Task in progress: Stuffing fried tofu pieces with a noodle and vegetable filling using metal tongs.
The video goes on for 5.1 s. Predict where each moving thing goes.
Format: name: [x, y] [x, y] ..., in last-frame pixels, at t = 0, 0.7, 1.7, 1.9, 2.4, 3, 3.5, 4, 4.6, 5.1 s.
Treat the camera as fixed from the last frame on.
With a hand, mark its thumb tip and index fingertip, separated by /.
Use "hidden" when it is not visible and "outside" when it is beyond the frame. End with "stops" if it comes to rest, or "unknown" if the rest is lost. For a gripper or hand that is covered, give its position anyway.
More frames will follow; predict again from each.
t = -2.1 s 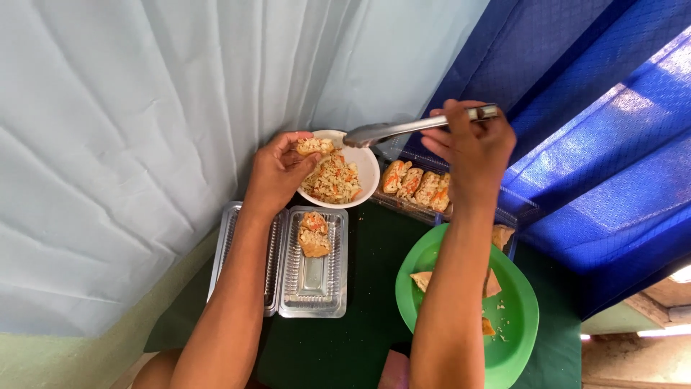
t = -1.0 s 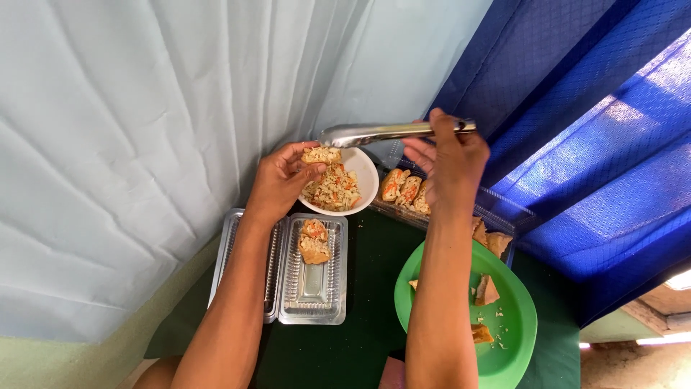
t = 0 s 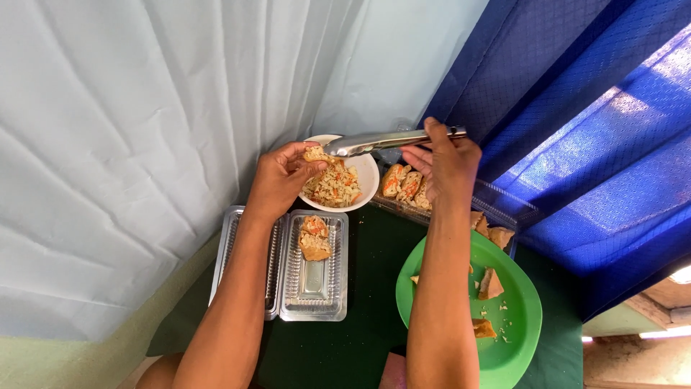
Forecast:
metal tongs: [392, 139] [388, 144] [409, 126] [392, 128] [401, 126] [390, 139] [384, 138] [418, 130] [413, 128] [381, 137]
left hand: [325, 169]/[318, 149] [319, 160]/[309, 143] [327, 173]/[322, 149] [325, 173]/[321, 150] [327, 171]/[323, 148] [326, 160]/[316, 134] [327, 160]/[315, 132] [324, 164]/[316, 143] stops
right hand: [428, 117]/[433, 131] [402, 121]/[414, 126] [450, 100]/[455, 104] [427, 101]/[437, 104] [445, 105]/[446, 112] [407, 117]/[418, 120] [402, 118]/[411, 120] [455, 107]/[460, 113] [453, 99]/[460, 101] [418, 112]/[424, 128]

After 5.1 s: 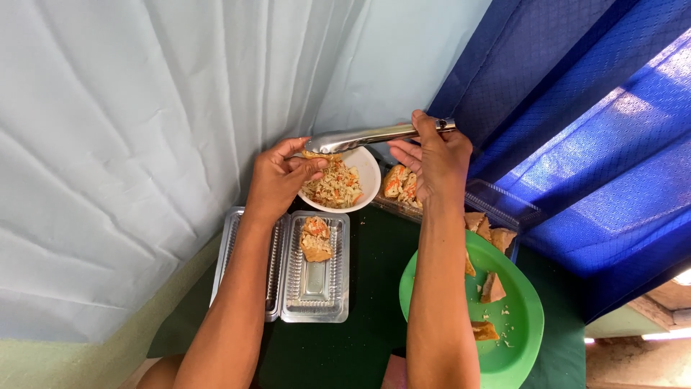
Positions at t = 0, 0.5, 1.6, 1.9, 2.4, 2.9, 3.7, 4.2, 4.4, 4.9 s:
metal tongs: [379, 135] [378, 136] [355, 166] [350, 175] [356, 180] [342, 194] [357, 180] stops
stuffed fried tofu piece: [318, 156] [315, 154] [316, 159] [316, 169] [315, 199] [294, 237] [310, 249] stops
clear plastic clamshell box: [285, 265] [285, 265] [285, 265] [285, 265] [285, 265] [285, 265] [285, 265] [285, 249] stops
left hand: [322, 164]/[312, 142] [323, 163]/[311, 141] [321, 174]/[308, 152] [323, 182]/[308, 162] [319, 215]/[312, 194] [306, 250]/[297, 226] [308, 261]/[304, 238] [308, 267]/[303, 242] [308, 268]/[302, 243] [306, 267]/[302, 237]
right hand: [416, 110]/[422, 126] [415, 111]/[422, 128] [365, 157]/[379, 157] [357, 177]/[373, 170] [368, 197]/[369, 193] [362, 222]/[357, 220] [347, 231]/[344, 221] [344, 235]/[341, 225] [348, 237]/[348, 227] [339, 246]/[344, 233]

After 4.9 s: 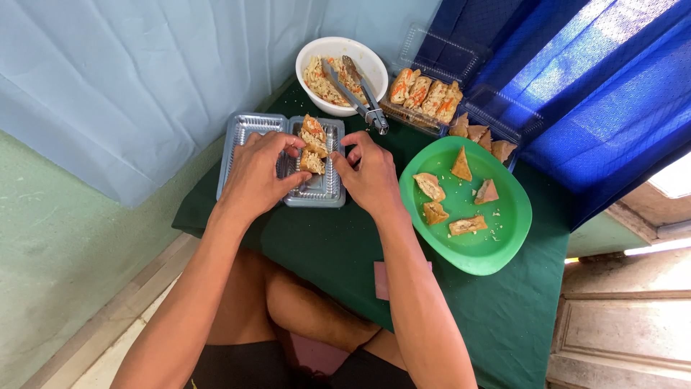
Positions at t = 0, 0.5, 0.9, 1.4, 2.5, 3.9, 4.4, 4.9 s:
triangular fried tofu piece: [461, 165] [461, 165] [461, 165] [461, 165] [461, 165] [461, 165] [453, 145] [434, 139]
left hand: [305, 177]/[302, 146] [302, 174]/[292, 139] [302, 166]/[281, 133] [330, 73]/[352, 54] [335, 8]/[343, 6] [441, 134]/[456, 120] [446, 142]/[434, 121] [414, 133]/[424, 124]
right hand: [338, 158]/[343, 146] [343, 155]/[345, 147] [350, 148]/[349, 150] [359, 59]/[358, 43] [353, 19]/outside [466, 163]/[464, 163] [445, 152]/[449, 138] [434, 142]/[436, 129]

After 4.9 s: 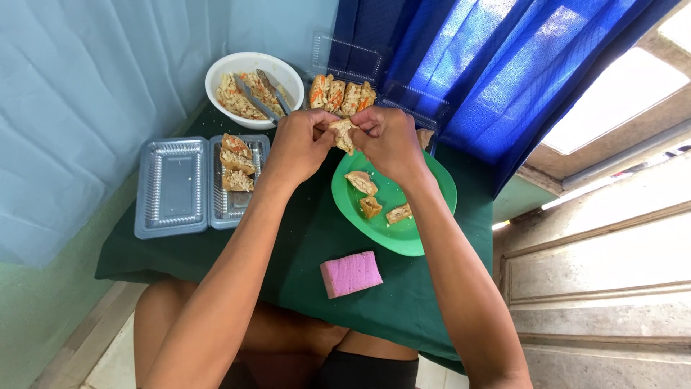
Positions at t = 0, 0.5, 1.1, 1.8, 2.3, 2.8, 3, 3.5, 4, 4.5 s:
metal tongs: [267, 99] [267, 99] [267, 99] [255, 73] [258, 35] [264, 40] [271, 51] [255, 27] [258, 47] [251, 32]
triangular fried tofu piece: [342, 134] [284, 83] [198, 38] [181, 41] [176, 37] [175, 45] [187, 56] stops
left hand: [331, 133]/[340, 123] [277, 85]/[285, 78] [197, 46]/[202, 40] [194, 49]/[188, 59] [192, 50]/[206, 47] [174, 48]/[192, 50] [199, 66]/[192, 56] [204, 66]/[189, 60] [205, 71]/[189, 61] [203, 74]/[190, 53]
right hand: [353, 138]/[353, 125] [323, 46]/[321, 46] [278, 34]/[275, 43] [278, 90]/[287, 69] [274, 26]/[288, 29] [283, 31]/[293, 39] [287, 41]/[298, 51] [273, 21]/[286, 31] [272, 37]/[281, 45] [270, 27]/[275, 25]

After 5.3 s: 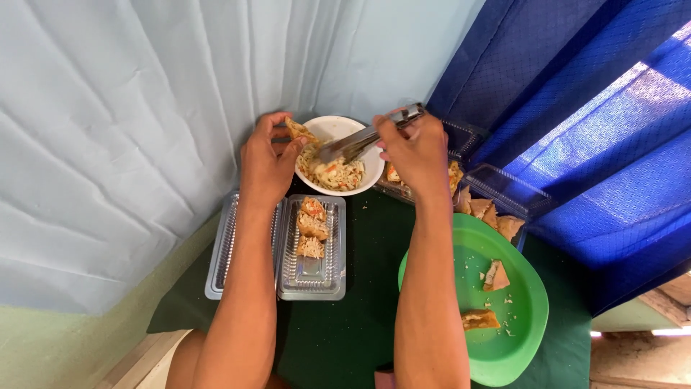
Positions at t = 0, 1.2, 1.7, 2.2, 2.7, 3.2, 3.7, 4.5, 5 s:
metal tongs: [369, 135] [388, 124] [388, 125] [401, 124] [379, 115] [413, 117] [384, 132] [390, 117] [375, 122]
triangular fried tofu piece: [302, 133] [311, 135] [310, 136] [308, 137] [304, 137] [306, 133] [308, 135] [311, 141] [313, 143]
left hand: [302, 136]/[290, 115] [311, 144]/[299, 124] [308, 146]/[300, 122] [305, 147]/[300, 120] [311, 151]/[300, 127] [308, 145]/[294, 123] [311, 148]/[299, 124] [313, 154]/[308, 124] [318, 157]/[311, 126]
right hand: [382, 122]/[384, 120] [397, 112]/[403, 107] [400, 114]/[406, 108] [415, 111]/[421, 106] [396, 100]/[404, 95] [430, 102]/[439, 98] [390, 120]/[398, 115] [409, 106]/[417, 93] [382, 114]/[390, 98]

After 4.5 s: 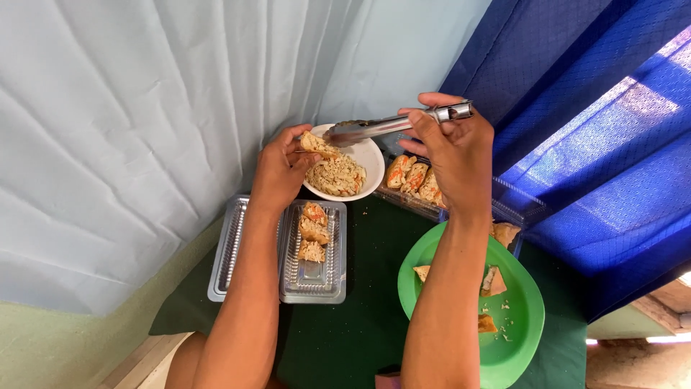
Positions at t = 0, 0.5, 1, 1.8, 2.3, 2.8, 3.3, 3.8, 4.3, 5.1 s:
metal tongs: [395, 123] [380, 128] [388, 138] [416, 120] [401, 118] [394, 121] [402, 129] [382, 134] [395, 131] [405, 129]
right hand: [414, 113]/[421, 100] [388, 119]/[395, 104] [397, 128]/[408, 121] [437, 108]/[441, 101] [422, 106]/[428, 97] [412, 107]/[419, 98] [415, 115]/[424, 108] [386, 128]/[396, 113] [406, 122]/[412, 113] [418, 119]/[423, 109]

